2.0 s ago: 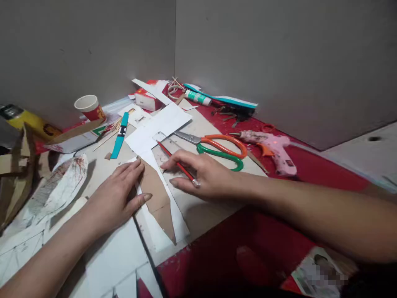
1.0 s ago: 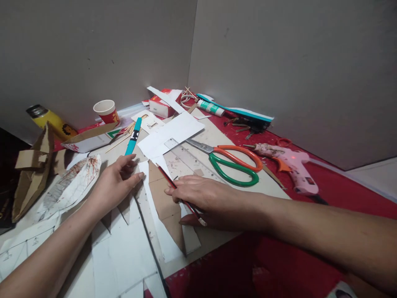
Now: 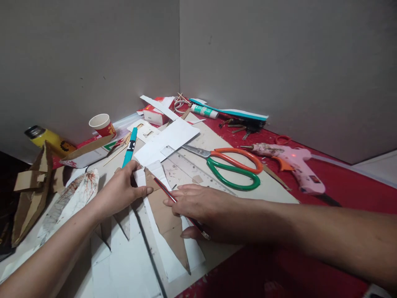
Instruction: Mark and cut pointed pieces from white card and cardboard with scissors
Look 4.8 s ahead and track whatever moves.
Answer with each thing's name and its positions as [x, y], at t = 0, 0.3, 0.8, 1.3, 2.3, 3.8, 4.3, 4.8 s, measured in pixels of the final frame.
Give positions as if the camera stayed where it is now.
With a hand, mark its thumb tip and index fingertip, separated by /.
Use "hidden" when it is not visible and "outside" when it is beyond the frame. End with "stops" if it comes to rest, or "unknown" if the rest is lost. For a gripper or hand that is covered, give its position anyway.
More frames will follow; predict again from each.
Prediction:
red pencil: [176, 203] [174, 201] [195, 196] [184, 243] [211, 157] stops
clear plastic ruler: [195, 171] [195, 171] [195, 171] [195, 171] [195, 171] [177, 207] [176, 202] [178, 201]
left hand: [153, 186]/[147, 173] [150, 188]/[145, 178] [150, 189]/[146, 179] [150, 191]/[144, 181] [149, 189]/[143, 178] [149, 191]/[147, 179] stops
right hand: [183, 236]/[179, 224] [183, 236]/[179, 227] [193, 216]/[189, 221] [193, 271]/[201, 275] [224, 165]/[203, 158] [187, 214]/[168, 195] [183, 209]/[177, 194] [184, 205]/[178, 192]

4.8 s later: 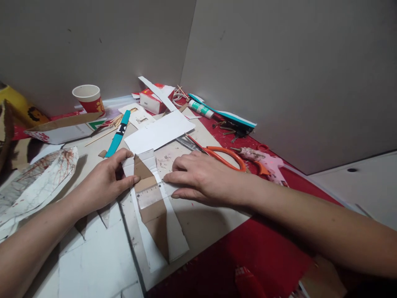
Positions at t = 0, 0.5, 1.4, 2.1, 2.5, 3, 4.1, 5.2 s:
pointed brown cardboard template: [151, 204] [151, 204] [150, 203] [158, 213] [165, 221] [164, 229] [165, 237] [165, 237]
rectangular white card strip: [153, 207] [154, 207] [153, 207] [160, 215] [166, 223] [164, 229] [165, 237] [165, 237]
clear plastic ruler: [167, 190] [166, 193] [174, 166] [192, 154] stops
left hand: [138, 175]/[136, 163] [139, 176]/[136, 162] [135, 175]/[132, 146] [146, 182]/[144, 161] [155, 184]/[161, 170] [147, 176]/[154, 167] [146, 172]/[152, 179] [153, 182]/[161, 181]
right hand: [172, 196]/[167, 182] [172, 199]/[168, 186] [173, 176]/[165, 158] [164, 172]/[168, 177] [163, 185]/[169, 193] [161, 194]/[170, 197] [160, 203]/[164, 206] [160, 204]/[170, 203]

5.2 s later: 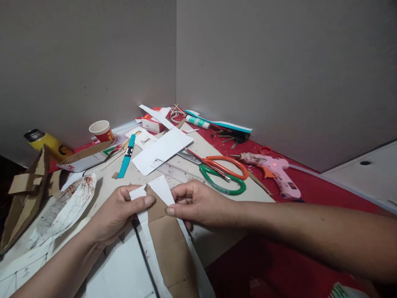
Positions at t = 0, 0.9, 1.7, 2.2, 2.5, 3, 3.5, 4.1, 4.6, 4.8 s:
pointed brown cardboard template: [170, 245] [171, 241] [168, 245] [169, 203] [171, 191] [172, 185] [173, 182] [168, 240] stops
rectangular white card strip: [170, 245] [171, 241] [168, 245] [170, 207] [171, 194] [171, 188] [173, 185] [168, 240] stops
left hand: [156, 198]/[164, 196] [154, 194]/[161, 190] [151, 188]/[149, 198] [160, 193]/[160, 208] [179, 231]/[186, 218] [180, 237]/[175, 227] [181, 254]/[179, 221] [155, 194]/[157, 184] [152, 189]/[155, 187] [153, 189]/[153, 189]
right hand: [164, 216]/[174, 215] [164, 216]/[172, 214] [163, 231]/[170, 222] [170, 186]/[174, 186] [174, 171]/[176, 174] [177, 165]/[176, 166] [179, 161]/[177, 163] [167, 220]/[183, 216] [168, 222]/[182, 217] [168, 223]/[182, 218]

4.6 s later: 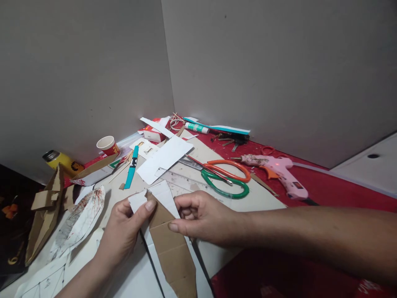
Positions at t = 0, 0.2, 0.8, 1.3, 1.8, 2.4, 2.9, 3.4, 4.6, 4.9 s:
pointed brown cardboard template: [173, 248] [172, 248] [177, 248] [185, 253] [188, 255] [186, 251] [185, 250] [185, 254] [197, 233] [208, 223]
rectangular white card strip: [172, 248] [172, 248] [176, 248] [184, 253] [187, 256] [185, 256] [184, 254] [180, 261] [165, 256] outside
left hand: [154, 199]/[157, 196] [155, 199]/[156, 199] [138, 186]/[137, 179] [180, 261]/[173, 223] [183, 261]/[174, 218] [181, 266]/[174, 220] [174, 261]/[175, 219] [165, 248]/[167, 216] [142, 203]/[135, 194] [83, 241]/[82, 226]
right hand: [170, 229]/[184, 225] [170, 230]/[184, 225] [169, 224]/[172, 224] [173, 223]/[182, 223] [184, 203]/[201, 210] outside/[207, 295] outside/[203, 292] outside/[200, 294] [187, 213]/[177, 185] [192, 203]/[181, 190]

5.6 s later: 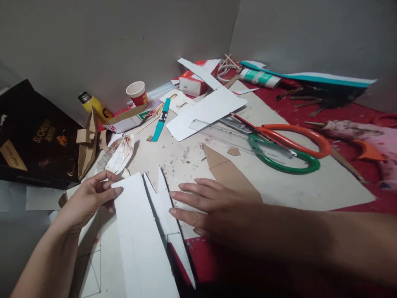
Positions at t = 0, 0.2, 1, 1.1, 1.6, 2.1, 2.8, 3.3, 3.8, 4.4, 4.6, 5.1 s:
pointed brown cardboard template: [233, 178] [233, 178] [233, 178] [233, 178] [233, 178] [233, 178] [233, 178] [229, 186] [224, 191] [217, 199] [218, 199] [216, 203]
rectangular white card strip: [143, 240] [145, 240] [144, 233] [142, 233] [137, 227] [141, 227] [185, 229] [211, 201] [206, 203] [206, 203] [208, 199] [213, 197]
left hand: [124, 188]/[120, 184] [128, 188]/[124, 184] [131, 184]/[128, 177] [130, 184]/[127, 176] [130, 181]/[129, 171] [132, 180]/[130, 172] [143, 175]/[137, 161] [180, 152]/[178, 147] [176, 164]/[180, 154] [198, 227]/[202, 202] [203, 224]/[206, 200] [211, 235]/[210, 194]
right hand: [197, 220]/[171, 214] [195, 226]/[173, 217] [202, 225]/[177, 221] [202, 225]/[177, 221] [204, 224]/[179, 223] [203, 228]/[179, 223] [228, 172]/[219, 148] [216, 174]/[215, 157] unknown

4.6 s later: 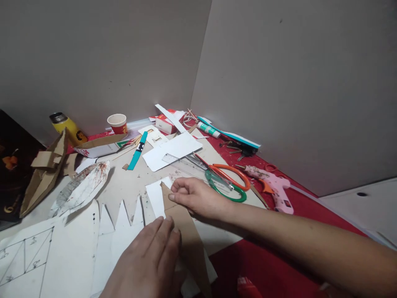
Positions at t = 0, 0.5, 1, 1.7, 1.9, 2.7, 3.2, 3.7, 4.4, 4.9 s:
pointed brown cardboard template: [187, 232] [186, 236] [169, 217] [151, 253] [154, 255] [192, 202] [184, 235] [182, 235] [182, 238] [182, 234]
left hand: [175, 262]/[177, 234] [182, 275]/[180, 226] [174, 234]/[168, 201] [163, 202]/[163, 212] [161, 204]/[162, 211] [173, 246]/[169, 220] [175, 253]/[176, 213] [175, 257]/[173, 214] [177, 256]/[178, 209] [175, 256]/[179, 207]
right hand: [169, 195]/[175, 198] [167, 190]/[164, 185] [161, 183]/[163, 188] [156, 192]/[159, 196] [163, 160]/[168, 166] [186, 178]/[187, 165] [175, 204]/[172, 193] [175, 194]/[169, 188] [159, 183]/[159, 185] [163, 153]/[164, 159]

